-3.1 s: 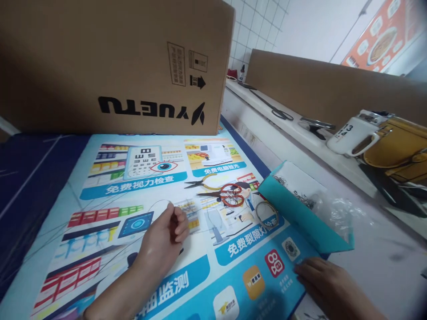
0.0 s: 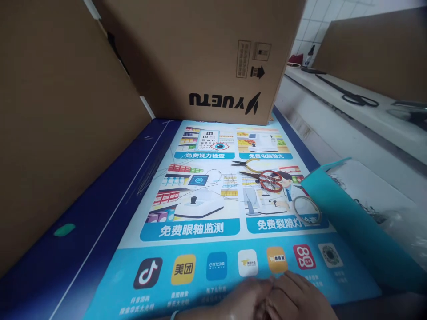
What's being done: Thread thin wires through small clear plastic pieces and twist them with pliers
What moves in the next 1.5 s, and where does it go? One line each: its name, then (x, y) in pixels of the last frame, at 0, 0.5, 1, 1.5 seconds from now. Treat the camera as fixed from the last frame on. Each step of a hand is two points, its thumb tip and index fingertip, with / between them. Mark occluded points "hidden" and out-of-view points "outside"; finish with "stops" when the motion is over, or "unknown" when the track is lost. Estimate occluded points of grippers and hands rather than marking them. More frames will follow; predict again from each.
left hand: (274, 277)/(280, 282) (243, 220)/(249, 224) (244, 206)/(249, 205) (224, 224)/(228, 224)

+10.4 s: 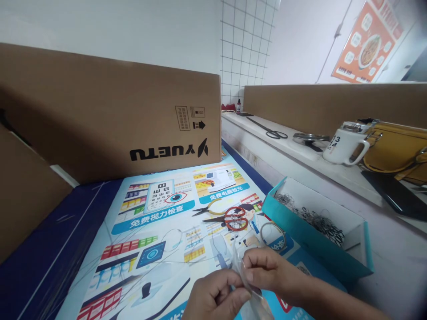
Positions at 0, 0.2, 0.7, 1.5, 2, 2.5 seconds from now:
small clear plastic bag: (248, 289) (246, 292) (245, 297) (243, 282) (251, 293) (253, 290)
left hand: (248, 286)/(244, 296) (242, 276)/(233, 300) (241, 278)/(227, 296) (225, 270)/(213, 295) (252, 241)/(261, 257) (254, 248)/(259, 234)
right hand: (244, 276)/(252, 282) (244, 283)/(252, 288) (247, 291)/(258, 297) (267, 265)/(275, 272) (262, 276)/(269, 283) (263, 273)/(272, 277)

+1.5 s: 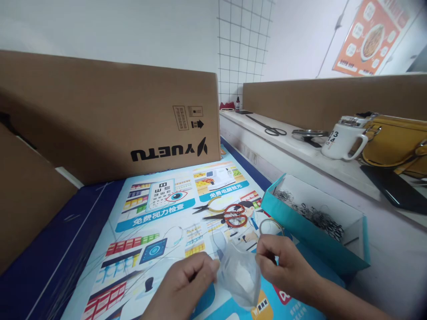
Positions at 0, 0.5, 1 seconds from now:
small clear plastic bag: (239, 274) (244, 284) (247, 281)
left hand: (220, 263)/(209, 286) (245, 234)/(255, 250) (247, 242)/(254, 229)
right hand: (263, 259)/(270, 265) (258, 268)/(264, 275) (258, 266)/(267, 269)

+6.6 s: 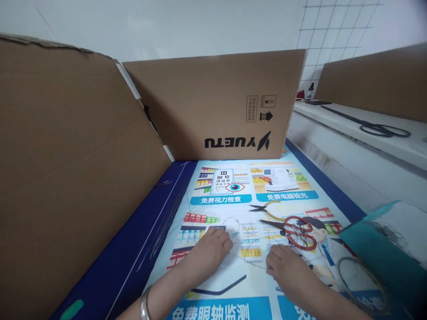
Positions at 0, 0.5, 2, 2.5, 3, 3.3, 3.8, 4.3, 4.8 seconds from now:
thin wire strand: (252, 261) (248, 288) hidden hidden hidden (274, 237) (274, 237) (262, 217) (256, 219)
left hand: (227, 250)/(228, 254) (216, 283)/(219, 288) (211, 290)/(219, 291) unknown
right hand: (273, 267)/(271, 272) (258, 254)/(257, 261) (289, 239)/(289, 240) (402, 308)/(395, 315) (385, 294)/(380, 300) (374, 282)/(370, 290) (304, 226)/(292, 230) (293, 211)/(286, 210) (289, 214)/(279, 212)

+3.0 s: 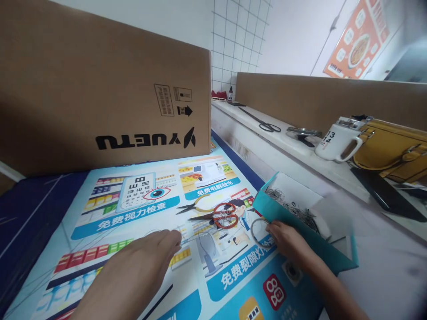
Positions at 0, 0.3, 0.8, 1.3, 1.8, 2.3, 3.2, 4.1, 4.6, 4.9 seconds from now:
thin wire strand: hidden (191, 228) (184, 229) (171, 214) (166, 218) (165, 218) (162, 223) (171, 218) (179, 211) (180, 216)
left hand: (172, 250)/(177, 249) (172, 246)/(175, 253) (162, 236)/(168, 246) (135, 213)/(150, 201) (125, 214)/(133, 209) (131, 216)/(133, 209) (134, 215)/(132, 210) (142, 216)/(140, 213) (147, 226)/(134, 227) (142, 235)/(143, 229)
right hand: (272, 231)/(270, 236) (264, 226)/(263, 233) (212, 207)/(206, 215) (205, 198)/(202, 199) (205, 201)/(197, 202) (199, 207)/(190, 205) (194, 226)/(187, 227) (198, 217)/(195, 215) (205, 203)/(205, 204) (207, 202)/(206, 204)

